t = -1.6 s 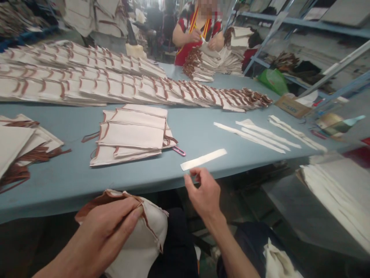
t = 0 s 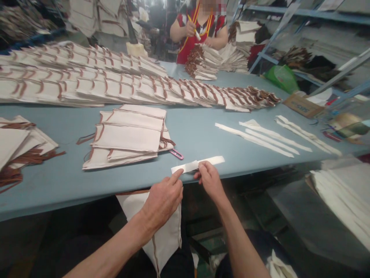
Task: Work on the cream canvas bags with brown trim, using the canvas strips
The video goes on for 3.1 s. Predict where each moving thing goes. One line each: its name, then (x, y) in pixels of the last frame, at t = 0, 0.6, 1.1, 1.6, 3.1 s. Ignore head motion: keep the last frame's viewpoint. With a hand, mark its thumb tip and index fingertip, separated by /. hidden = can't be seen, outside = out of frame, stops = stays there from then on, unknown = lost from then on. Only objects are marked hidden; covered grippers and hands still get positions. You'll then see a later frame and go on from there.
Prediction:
cream canvas bag with brown trim: (159, 236) (161, 233) (161, 233) (161, 233) (141, 244)
cream canvas strip: (197, 164) (196, 166) (203, 162) (215, 159) (106, 222)
left hand: (179, 186)/(179, 190) (184, 185)/(185, 185) (182, 186)/(184, 186) (182, 186)/(185, 187) (138, 195)/(138, 189)
right hand: (200, 163)/(197, 170) (190, 167)/(191, 171) (226, 150)/(226, 151) (260, 143)/(262, 144) (100, 225)/(120, 210)

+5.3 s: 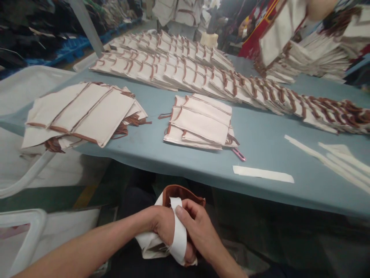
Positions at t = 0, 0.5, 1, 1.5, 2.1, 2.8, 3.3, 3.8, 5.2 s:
cream canvas bag with brown trim: (159, 239) (156, 235) (153, 229) (156, 236) (169, 238) (170, 229) (167, 227) (170, 235) (148, 250)
cream canvas strip: (180, 236) (179, 219) (197, 200) (176, 208) (193, 213) (191, 205) (187, 202) (183, 202) (183, 244)
right hand: (174, 206)/(173, 217) (178, 194)/(169, 209) (204, 193)/(199, 211) (177, 213)/(178, 232) (189, 215)/(194, 245) (183, 203)/(186, 221) (180, 199)/(187, 217) (175, 200)/(183, 221) (177, 223)/(176, 193)

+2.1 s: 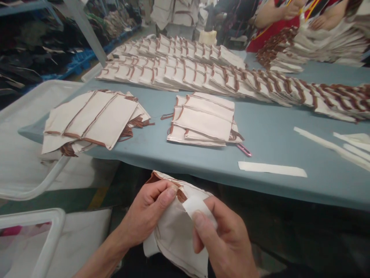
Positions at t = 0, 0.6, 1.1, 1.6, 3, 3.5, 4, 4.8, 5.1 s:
cream canvas bag with brown trim: (175, 233) (177, 224) (174, 223) (177, 230) (154, 250) (160, 253) (157, 249) (151, 247) (153, 250)
cream canvas strip: (197, 207) (195, 201) (192, 198) (187, 198) (186, 235) (177, 240) (176, 241) (172, 245) (170, 255)
left hand: (178, 187)/(180, 206) (182, 188)/(185, 204) (177, 187)/(181, 200) (175, 200)/(178, 208) (177, 203)/(192, 213) (168, 204)/(171, 219) (163, 205)/(171, 214) (166, 211)/(152, 223) (174, 223)/(160, 223)
right hand: (192, 208)/(198, 237) (188, 199)/(191, 216) (184, 195)/(192, 212) (180, 196)/(188, 216) (179, 214)/(178, 186) (185, 209)/(193, 217) (187, 211)/(188, 216) (187, 223)/(185, 235) (187, 220)/(180, 230)

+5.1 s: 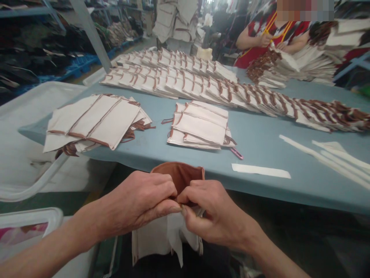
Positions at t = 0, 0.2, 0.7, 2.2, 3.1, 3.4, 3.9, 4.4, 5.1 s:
cream canvas bag with brown trim: (161, 230) (161, 234) (183, 231) (147, 244) (148, 240) (159, 235) (175, 223) (190, 235) (189, 219)
cream canvas strip: (175, 234) (174, 236) (165, 239) (189, 232) (179, 183) (190, 178) (215, 191) (209, 192) (216, 184)
left hand: (179, 205)/(166, 210) (191, 212)/(163, 215) (168, 191)/(142, 200) (166, 209)/(171, 211) (175, 210)/(158, 234) (168, 204)/(158, 217) (149, 212)/(137, 228) (190, 215)/(188, 217) (189, 197)/(188, 208)
right hand: (188, 208)/(182, 216) (186, 208)/(184, 218) (202, 190)/(204, 191) (172, 217)/(176, 233) (175, 187)/(176, 197) (186, 184)/(191, 197) (210, 177)/(206, 195) (206, 175)/(203, 196) (205, 188)/(209, 195)

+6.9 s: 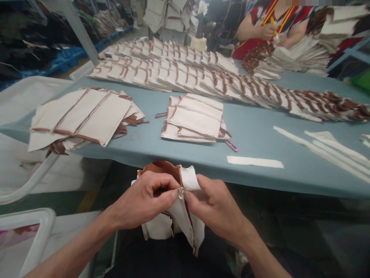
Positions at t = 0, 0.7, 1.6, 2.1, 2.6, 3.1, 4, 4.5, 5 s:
cream canvas bag with brown trim: (176, 212) (179, 214) (181, 213) (181, 211) (186, 211) (187, 212) (195, 212) (197, 215) (203, 213)
cream canvas strip: (190, 178) (193, 179) (196, 183) (196, 180) (200, 175) (200, 173) (204, 174) (204, 176) (214, 180)
left hand: (178, 193)/(176, 205) (182, 195)/(179, 202) (184, 196)/(181, 206) (187, 192)/(185, 203) (185, 189)/(184, 197) (186, 184)/(178, 192) (192, 187)/(193, 193) (195, 191)/(193, 196) (199, 191)/(198, 201)
right hand: (188, 192)/(193, 201) (188, 191)/(188, 195) (189, 196)/(191, 201) (191, 191)/(190, 196) (193, 183)/(192, 190) (200, 182)/(197, 187) (202, 184)/(205, 191) (202, 188)/(208, 192) (205, 188)/(205, 190)

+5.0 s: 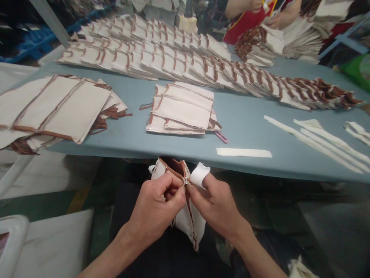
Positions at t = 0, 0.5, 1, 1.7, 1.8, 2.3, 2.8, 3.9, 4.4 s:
cream canvas bag with brown trim: (185, 212) (186, 216) (183, 212) (183, 212) (183, 212) (187, 207) (183, 205) (185, 207) (186, 203)
cream canvas strip: (199, 175) (192, 178) (187, 181) (194, 182) (196, 183) (199, 184) (194, 186) (202, 190) (205, 186)
left hand: (182, 189)/(180, 199) (181, 192)/(181, 203) (178, 190)/(175, 200) (183, 196)/(179, 207) (183, 196)/(180, 209) (186, 196)/(183, 211) (187, 195)/(182, 207) (192, 199)/(190, 208) (190, 196)/(193, 203)
right hand: (189, 185)/(189, 187) (195, 187)/(191, 193) (193, 188)/(189, 192) (190, 193)/(196, 202) (190, 193)/(194, 201) (198, 195)/(199, 202) (192, 195)/(196, 200) (195, 197)/(193, 200) (201, 196)/(202, 203)

